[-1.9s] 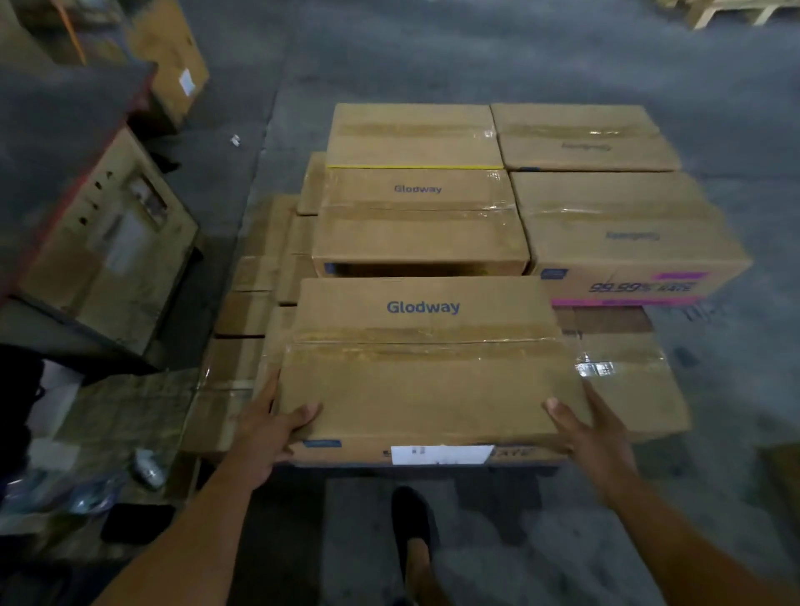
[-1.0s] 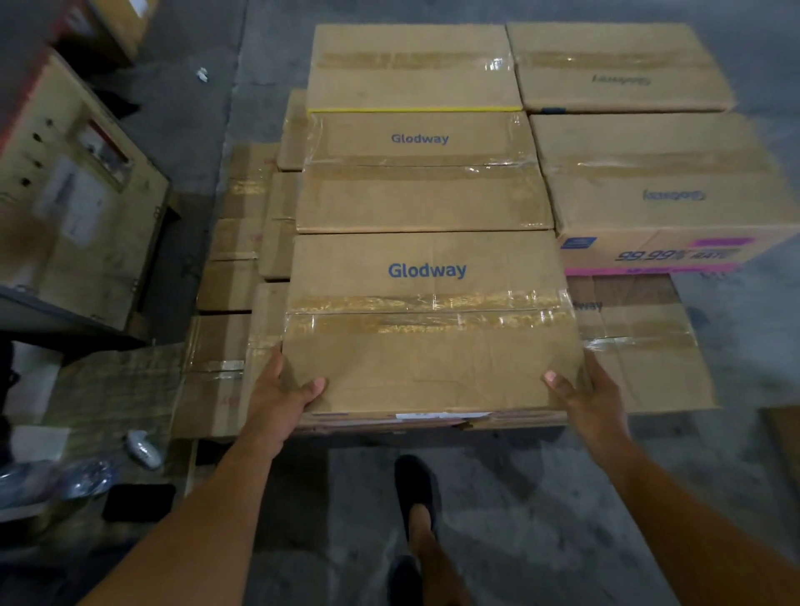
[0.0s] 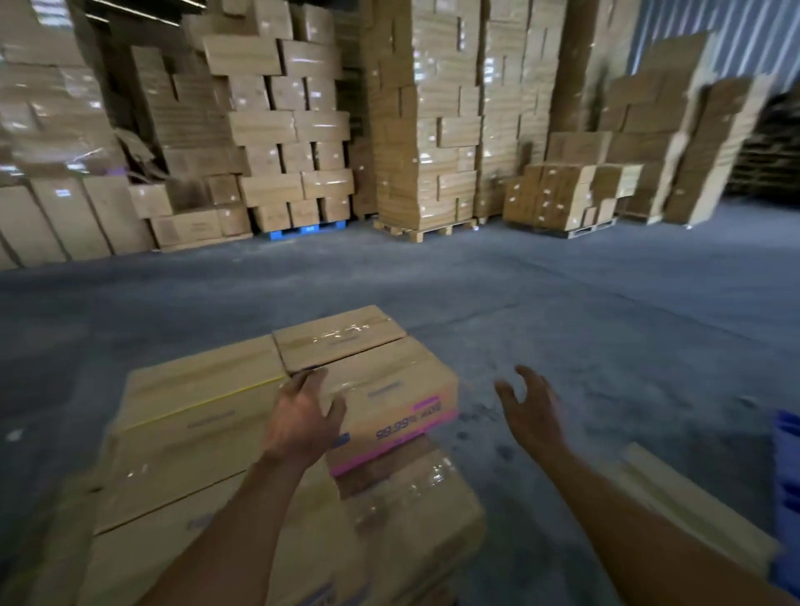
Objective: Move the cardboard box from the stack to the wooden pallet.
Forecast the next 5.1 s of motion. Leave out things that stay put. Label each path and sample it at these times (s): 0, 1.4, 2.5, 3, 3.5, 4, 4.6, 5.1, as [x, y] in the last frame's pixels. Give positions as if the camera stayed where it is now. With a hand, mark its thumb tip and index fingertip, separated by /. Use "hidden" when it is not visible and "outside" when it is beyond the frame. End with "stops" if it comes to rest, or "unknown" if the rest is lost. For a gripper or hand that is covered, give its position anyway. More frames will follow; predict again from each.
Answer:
Glodway cardboard box with hazard diamond: [694, 512] [694, 512] [675, 497] [683, 438] [668, 361] [632, 362] [546, 408] [452, 432]
left hand: [344, 392]/[325, 376] [660, 433]/[650, 422] [625, 470]/[611, 465] [633, 417]/[614, 405] [619, 357]/[579, 346] [582, 373]/[531, 358] [520, 447]/[470, 446] [394, 494]/[367, 471]
right hand: [498, 382]/[516, 371] [751, 486]/[774, 507] [725, 548]/[761, 585] [749, 472]/[787, 493] [750, 379]/[772, 380] [723, 367]/[727, 357] [626, 399]/[620, 378] [527, 418]/[529, 403]

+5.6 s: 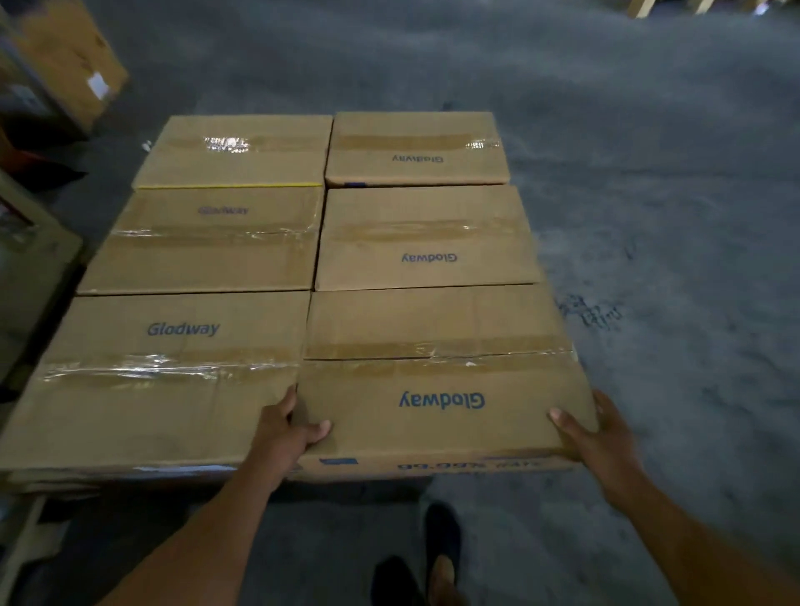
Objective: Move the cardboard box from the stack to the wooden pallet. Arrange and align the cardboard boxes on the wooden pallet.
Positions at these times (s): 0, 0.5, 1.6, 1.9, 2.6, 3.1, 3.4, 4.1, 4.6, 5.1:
Glodway cardboard box with hazard diamond: [440, 377] [438, 376] [447, 374] [447, 374] [447, 374] [447, 374] [447, 374] [466, 373] [465, 370] [439, 375]
left hand: [332, 430]/[296, 391] [337, 432]/[308, 382] [410, 259]/[381, 219] [414, 271]/[377, 257] [668, 438]/[637, 456] [661, 369]/[634, 378] [565, 381]/[544, 389] [480, 386]/[460, 398] [470, 392]/[466, 393] [448, 395]/[438, 396]
right hand: [549, 412]/[570, 392] [537, 425]/[570, 410] [513, 266]/[533, 236] [481, 241]/[477, 217] [615, 314]/[571, 291] [638, 342]/[604, 339] [583, 369]/[560, 360] [548, 383]/[546, 369] [528, 386]/[532, 369] [490, 389]/[489, 372]

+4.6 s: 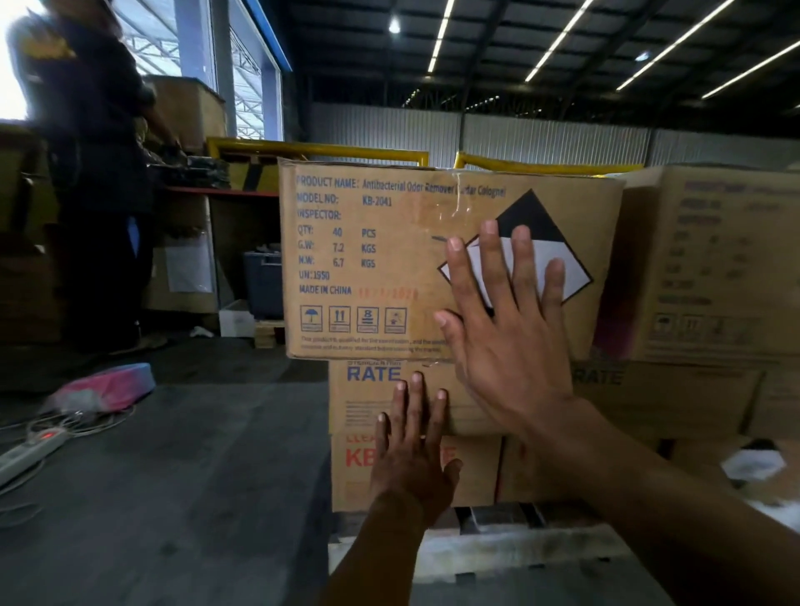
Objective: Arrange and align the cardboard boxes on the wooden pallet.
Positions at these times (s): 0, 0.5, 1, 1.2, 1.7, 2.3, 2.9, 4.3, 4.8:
Glodway cardboard box with hazard diamond: [448, 262] [433, 246] [431, 241] [428, 242] [424, 237] [408, 241] stops
Glodway cardboard box with pink stripe: [725, 265] [725, 265] [725, 265] [725, 265] [725, 265] [725, 265] [725, 265] [665, 255] [623, 248]
left hand: [458, 448]/[440, 383] [447, 432]/[430, 370] [447, 428]/[426, 364] [449, 429]/[427, 364] [450, 434]/[425, 366] [524, 465]/[487, 397] [716, 488]/[638, 428] [655, 413]/[631, 356] [638, 407]/[619, 351]
right hand: [443, 306]/[463, 238] [427, 288]/[442, 233] [422, 278]/[436, 231] [420, 276]/[432, 232] [416, 271]/[426, 230] [425, 273]/[446, 217] [709, 288]/[754, 191] [694, 289]/[717, 228] [639, 278]/[653, 229]

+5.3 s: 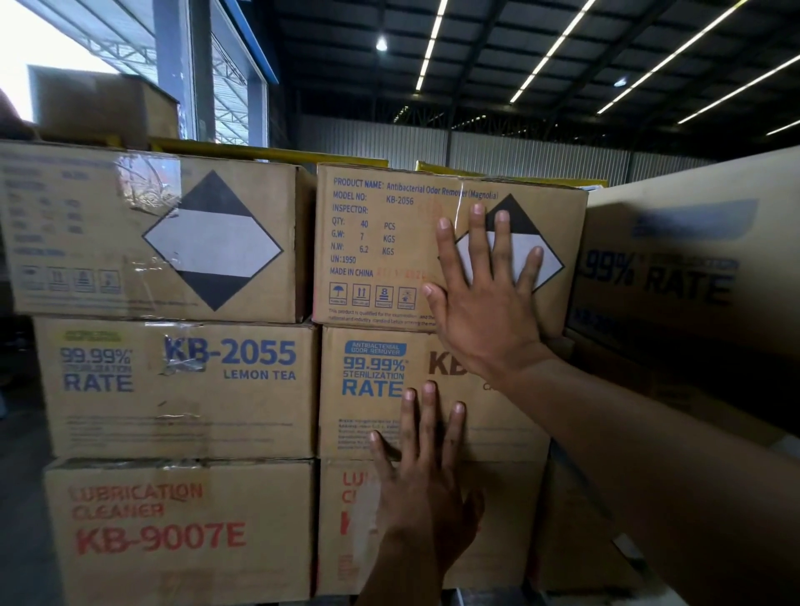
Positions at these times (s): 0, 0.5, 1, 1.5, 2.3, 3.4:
Glodway cardboard box with pink stripe: [448, 252] [441, 251] [431, 250] stops
Glodway cardboard box with blue print: [700, 269] [700, 269] [700, 269] [700, 269] outside [681, 262]
left hand: [480, 496]/[451, 417] [498, 516]/[460, 423] unknown
right hand: [430, 283]/[448, 226] [426, 280]/[447, 211] [573, 215]/[631, 61] outside outside [684, 304]/[684, 255]

